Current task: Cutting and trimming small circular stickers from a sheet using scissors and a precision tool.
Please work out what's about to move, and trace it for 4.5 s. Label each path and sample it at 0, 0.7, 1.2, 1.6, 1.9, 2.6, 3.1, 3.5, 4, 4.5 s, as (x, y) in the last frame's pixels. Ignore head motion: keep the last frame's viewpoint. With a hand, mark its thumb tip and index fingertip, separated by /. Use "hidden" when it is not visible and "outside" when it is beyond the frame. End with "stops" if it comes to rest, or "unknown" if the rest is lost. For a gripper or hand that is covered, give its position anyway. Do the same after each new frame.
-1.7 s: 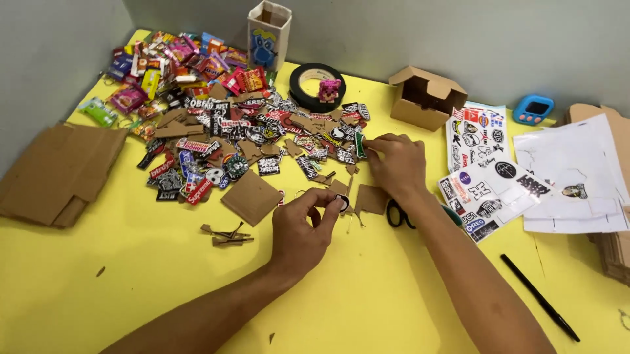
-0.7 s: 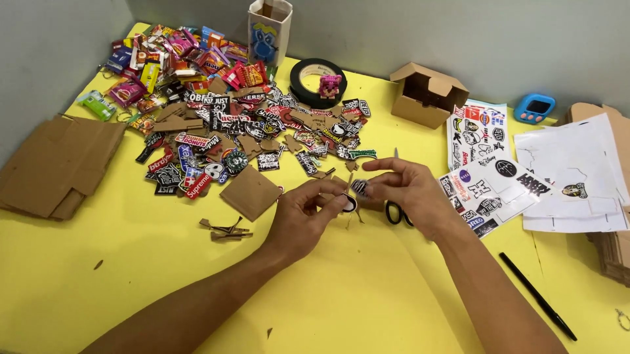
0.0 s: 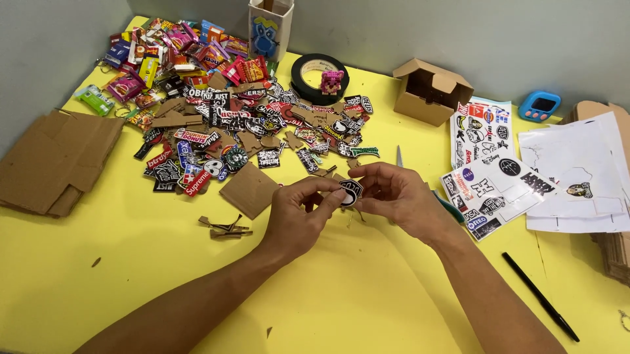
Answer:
round black-and-white sticker charm: (348, 198) (350, 199) (348, 196) (355, 211) (368, 239) (365, 267) (354, 239) (356, 232) (353, 240) (344, 228)
black-and-white Deus shield sticker: (351, 188) (354, 186) (350, 182) (356, 190) (362, 190) (290, 184) stops
small metal key ring: (302, 189) (302, 189) (302, 189) (302, 189) (302, 189) (300, 191) (334, 193) (366, 196) (376, 218) (371, 228)
left hand: (340, 194)/(344, 193) (345, 197)/(347, 194) (339, 193)/(344, 190) (350, 211)/(355, 206) (363, 237)/(368, 233) (364, 261)/(360, 267) (354, 233)/(348, 240) (350, 228)/(355, 225) (351, 236)/(354, 231) (343, 220)/(351, 212)
right hand: (356, 211)/(349, 178) (361, 201)/(359, 173) (361, 200)/(359, 166) (362, 197)/(357, 180) (367, 198)/(364, 180) (309, 197)/(302, 195) (315, 183)/(317, 184) (378, 189)/(372, 197) (386, 209)/(381, 216) (382, 223)/(377, 222)

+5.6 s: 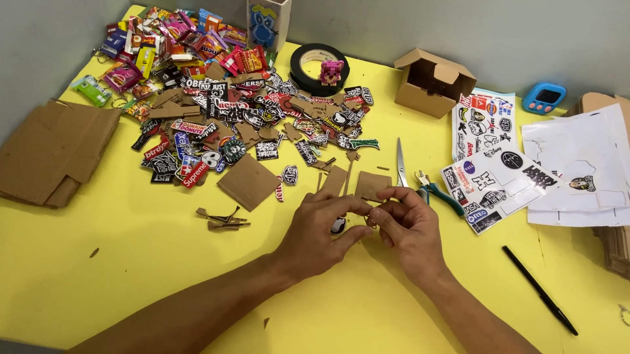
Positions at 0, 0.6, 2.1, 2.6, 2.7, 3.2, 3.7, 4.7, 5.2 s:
small metal key ring: (371, 222) (361, 224) (362, 237) (369, 229) (370, 229) (366, 233) (360, 221) (350, 204) (349, 205)
teal-handled pliers: (430, 189) (430, 189) (430, 189) (430, 189) (430, 189) (430, 189) (430, 189) (404, 197) (392, 208)
left hand: (369, 229)/(372, 213) (365, 219)/(368, 216) (365, 229)/(367, 230) (364, 226)/(370, 214) (367, 227)/(374, 223) (370, 229)/(368, 236) (363, 220)/(362, 220) (350, 199)/(352, 204) (352, 200)/(352, 206)
right hand: (376, 214)/(378, 198) (374, 226)/(381, 193) (373, 231)/(377, 235) (377, 227)/(379, 231) (377, 228)/(378, 232) (377, 229)/(380, 231) (426, 192)/(429, 189) (402, 226)/(391, 206) (372, 226)/(382, 203)

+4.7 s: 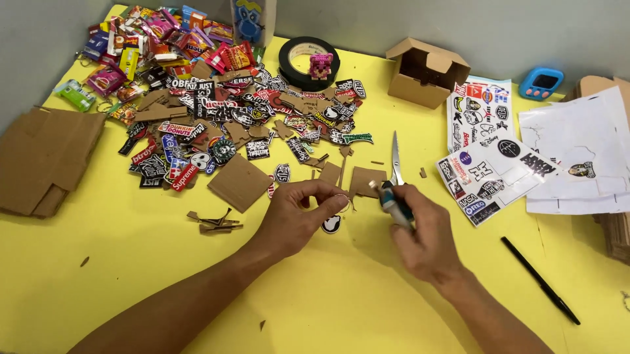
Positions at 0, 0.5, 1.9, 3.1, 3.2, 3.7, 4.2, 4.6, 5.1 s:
teal-handled pliers: (390, 202) (375, 217) (369, 221) (365, 228) (365, 228) (366, 227) (367, 227) (369, 225) (376, 222)
left hand: (343, 199)/(346, 204) (345, 199)/(346, 205) (340, 206)/(342, 201) (337, 216)/(335, 216) (337, 216)/(335, 216) (339, 213)/(337, 213) (338, 214)/(337, 212) (341, 211)/(338, 206) (348, 206)/(349, 205)
right hand: (398, 225)/(386, 205) (366, 226)/(375, 202) (366, 224)/(378, 206) (361, 233)/(372, 219) (361, 233)/(370, 220) (359, 233)/(372, 220) (357, 233)/(368, 220) (359, 234)/(371, 217) (365, 229)/(379, 213)

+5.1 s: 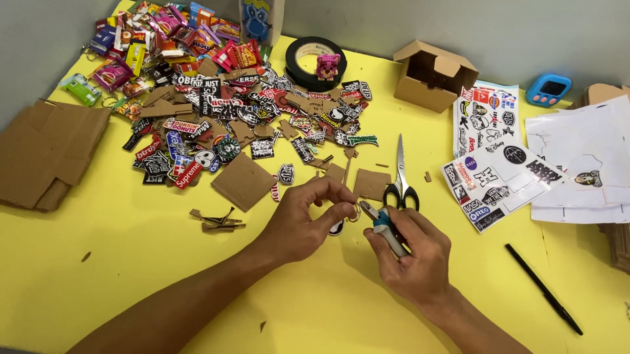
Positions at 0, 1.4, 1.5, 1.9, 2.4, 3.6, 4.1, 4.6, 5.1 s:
small metal key ring: (352, 212) (344, 211) (344, 213) (342, 212) (356, 225) (362, 236) (362, 240) (368, 237) (368, 238)
teal-handled pliers: (381, 223) (379, 222) (388, 211) (414, 198) (421, 195) stops
left hand: (352, 206)/(353, 205) (341, 199)/(346, 203) (341, 198)/(346, 205) (340, 200)/(349, 204) (356, 214)/(360, 219) (364, 225)/(361, 221) (363, 229)/(365, 229) (369, 232)/(366, 231) (361, 230)/(361, 233)
right hand: (369, 230)/(383, 214) (371, 234)/(382, 211) (383, 223)/(394, 201) (409, 210)/(425, 190) (375, 226)/(375, 221) (369, 233)/(370, 227) (376, 235)/(375, 238) stops

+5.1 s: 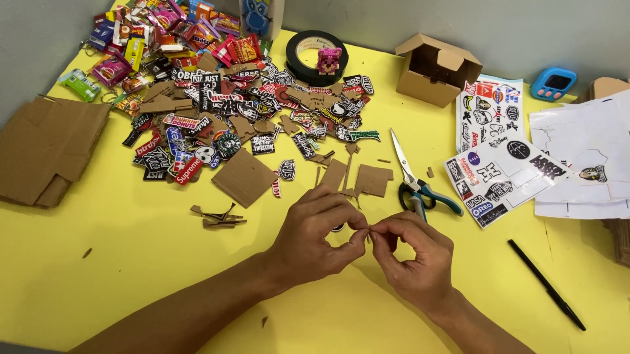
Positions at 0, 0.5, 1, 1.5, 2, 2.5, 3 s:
right hand: (375, 231)/(375, 232) (374, 248)/(383, 222) (367, 228)/(374, 232) (373, 226)/(378, 229) (378, 223)/(380, 232) (374, 220)/(376, 232) (371, 219)/(375, 230)

